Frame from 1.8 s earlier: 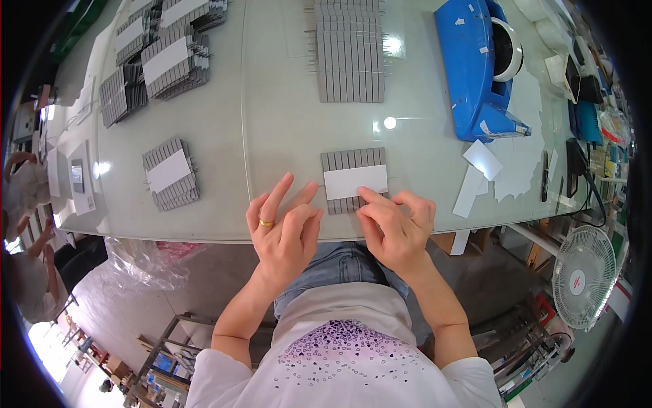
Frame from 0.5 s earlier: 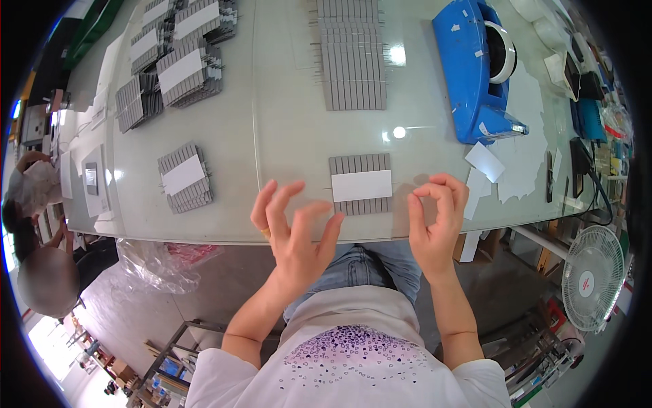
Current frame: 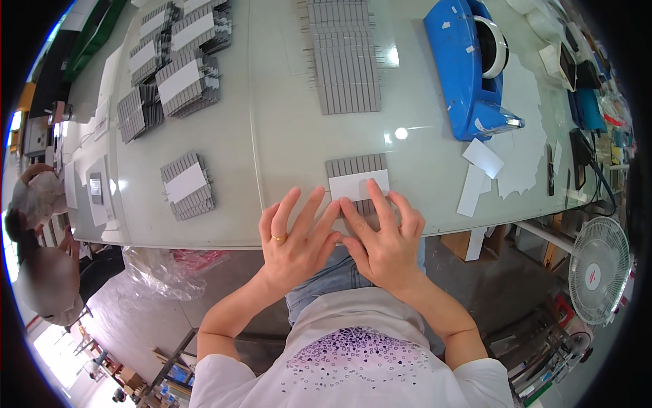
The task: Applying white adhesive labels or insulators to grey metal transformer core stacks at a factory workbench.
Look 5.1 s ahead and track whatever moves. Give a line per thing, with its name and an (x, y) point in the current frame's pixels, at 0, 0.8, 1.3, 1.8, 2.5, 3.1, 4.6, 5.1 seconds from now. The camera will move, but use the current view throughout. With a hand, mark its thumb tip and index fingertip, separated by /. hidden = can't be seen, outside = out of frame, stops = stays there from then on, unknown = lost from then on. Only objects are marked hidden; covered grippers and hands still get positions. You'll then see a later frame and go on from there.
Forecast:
blue and grey striped cell with white label: (359, 184) (347, 180) (373, 224) (411, 295) (401, 312) (409, 302) (386, 284) (384, 281)
black-handled knife: (550, 170) (550, 170) (574, 176) (436, 227) (449, 237) (475, 237) (545, 146) (540, 128)
left hand: (333, 230)/(337, 207) (374, 238)/(367, 195) (385, 239)/(399, 231) (400, 268)/(395, 260) (407, 276)/(408, 268) (415, 277)/(414, 269) (380, 251)/(380, 243) (377, 249)/(382, 242)
right hand: (350, 235)/(349, 205) (547, 174)/(554, 168) (567, 176)/(570, 170) (434, 209)/(434, 201) (449, 258)/(438, 208) (444, 249)/(447, 225) (528, 132)/(528, 133) (518, 116)/(520, 117)

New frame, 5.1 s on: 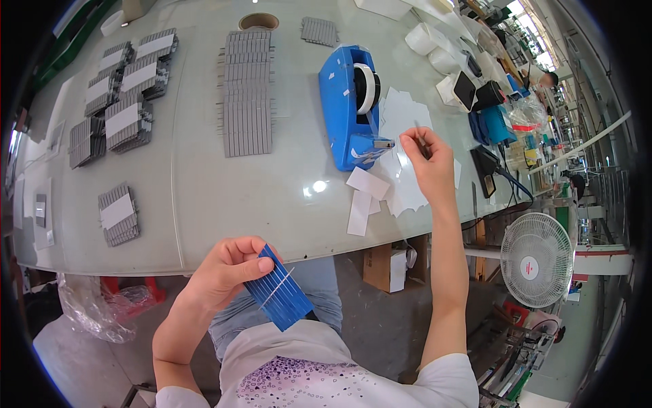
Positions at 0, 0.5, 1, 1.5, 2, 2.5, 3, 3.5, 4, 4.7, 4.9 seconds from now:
blue and grey striped cell with white label: (277, 290) (274, 289) (239, 255) (104, 212) (114, 212) stops
grey striped cell: (248, 135) (248, 135) (248, 135) (248, 135) (248, 135) (248, 135) (246, 152) (252, 203) stops
black-handled knife: (423, 147) (398, 165) (457, 163) (453, 174) (449, 187) stops
left hand: (268, 263)/(275, 259) (266, 261)/(271, 260) (216, 227)/(235, 224) (118, 212)/(117, 195) (125, 226)/(125, 200) (133, 248)/(118, 180) (166, 263)/(139, 214) (273, 268)/(274, 243) (279, 260)/(278, 237) (277, 265)/(278, 240) (236, 253)/(234, 229)
right hand: (400, 141)/(402, 142) (403, 148)/(403, 145) (446, 162)/(454, 159) (453, 178)/(468, 168) (395, 194)/(407, 175) (279, 203)/(273, 175) (266, 201)/(261, 176) (299, 246)/(293, 234) (298, 244)/(289, 232) (318, 246)/(315, 228) (359, 259)/(364, 243)

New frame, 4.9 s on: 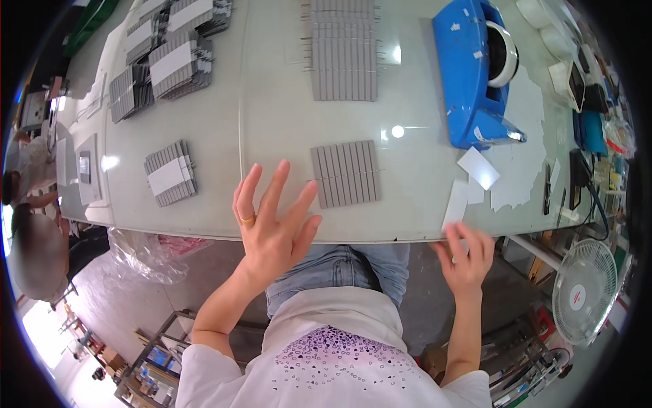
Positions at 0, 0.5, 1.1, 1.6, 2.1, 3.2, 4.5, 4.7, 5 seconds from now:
white rectangular label: (455, 206) (457, 235) (358, 177) (351, 176) stops
left hand: (315, 218)/(317, 193) (320, 214)/(318, 185) (334, 220)/(316, 185) (333, 221)/(315, 186) (332, 245)/(328, 214) (500, 146)/(500, 147) (362, 247)/(356, 238) (360, 244)/(353, 237) (363, 252)/(357, 246)
right hand: (444, 244)/(455, 230) (463, 246)/(464, 228) (381, 167)/(382, 159) (373, 167)/(376, 158) (521, 140)/(521, 135) (501, 177)/(507, 170) (422, 213)/(427, 210) (418, 220)/(424, 214) (416, 224)/(422, 218)

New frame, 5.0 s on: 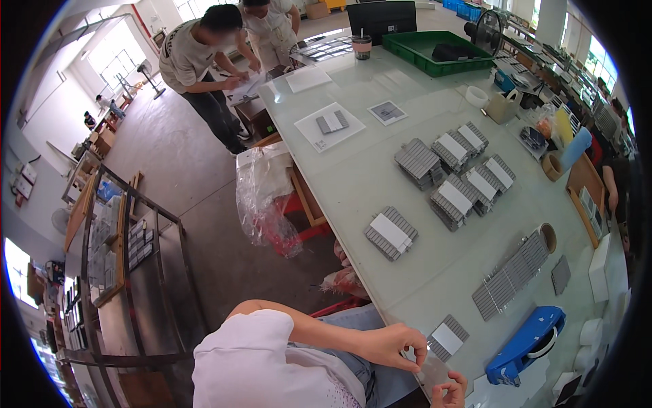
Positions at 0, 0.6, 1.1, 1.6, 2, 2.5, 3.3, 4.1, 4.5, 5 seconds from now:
strip of clear tape: (433, 371) (418, 357) (417, 355) (416, 357) (418, 357) (437, 344) hidden hidden hidden hidden
left hand: (414, 371)/(414, 366) (403, 356)/(408, 354) (408, 355)/(408, 354) (410, 359)/(407, 356) (411, 357)/(407, 355) (422, 339)/(423, 336) (424, 337)/(426, 326) (440, 329)/(445, 320) (433, 312)/(435, 307) (413, 342)/(430, 332)
right hand: (436, 386)/(439, 387) (422, 366)/(429, 369) (415, 358)/(423, 361) (415, 362)/(423, 364) (417, 362)/(425, 363) (441, 357)/(447, 359) (443, 356)/(450, 358) (461, 345)/(466, 347) (469, 341)/(472, 338) (429, 357)/(439, 342)

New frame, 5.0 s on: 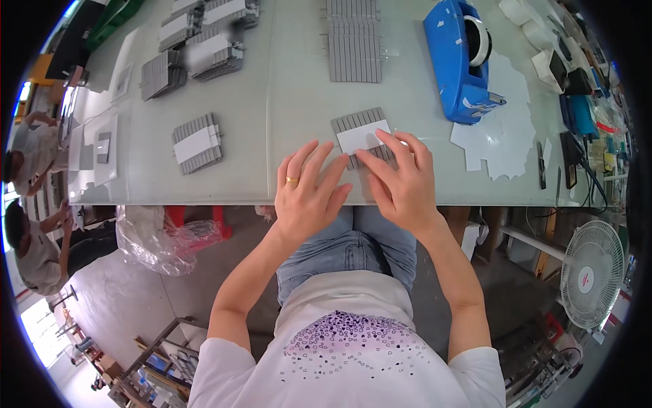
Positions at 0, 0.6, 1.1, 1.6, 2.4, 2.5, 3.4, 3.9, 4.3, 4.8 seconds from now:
grey striped cell: (363, 138) (364, 137) (362, 132) (364, 188) (201, 145) stops
grey striped cell: (356, 59) (356, 59) (356, 59) (356, 59) (356, 59) (356, 59) (369, 132) (372, 141) stops
white rectangular label: (363, 138) (364, 137) (363, 130) (367, 187) (203, 143) (196, 142) stops
white rectangular label: hidden hidden hidden hidden hidden hidden (473, 148) (443, 185) (399, 150) (376, 144)
left hand: (345, 183)/(344, 159) (343, 188)/(343, 164) (346, 174)/(344, 142) (361, 216)/(364, 185) (201, 175)/(198, 143) (211, 184)/(206, 147) (335, 183)/(339, 156) (335, 177)/(339, 150) (342, 182)/(343, 154) (345, 185)/(344, 155)
right hand: (377, 175)/(364, 155) (407, 170)/(395, 149) (431, 160)/(424, 138) (421, 170)/(425, 153) (426, 169)/(430, 148) (409, 165)/(409, 140) (381, 191)/(383, 157) (443, 217)/(449, 205) (434, 152)/(433, 152) (401, 144)/(403, 148)

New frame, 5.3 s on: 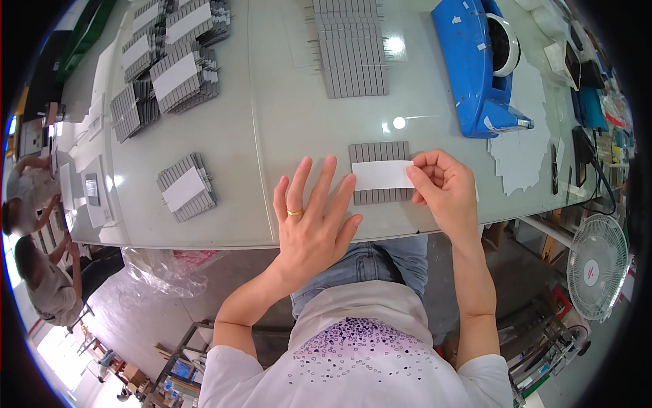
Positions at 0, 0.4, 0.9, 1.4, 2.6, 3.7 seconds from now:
strip of clear tape: hidden hidden (508, 114) (500, 143) (388, 228) (379, 180)
left hand: (355, 215)/(349, 181) (357, 222)/(356, 188) (506, 147)/(505, 141) (484, 122)/(490, 124) (372, 225)/(363, 218) (359, 190)/(353, 195)
right hand: (409, 168)/(410, 170) (484, 142)/(483, 142) (515, 95)/(513, 94) (506, 150)/(505, 150) (406, 224)/(407, 219) (399, 187)/(409, 188)

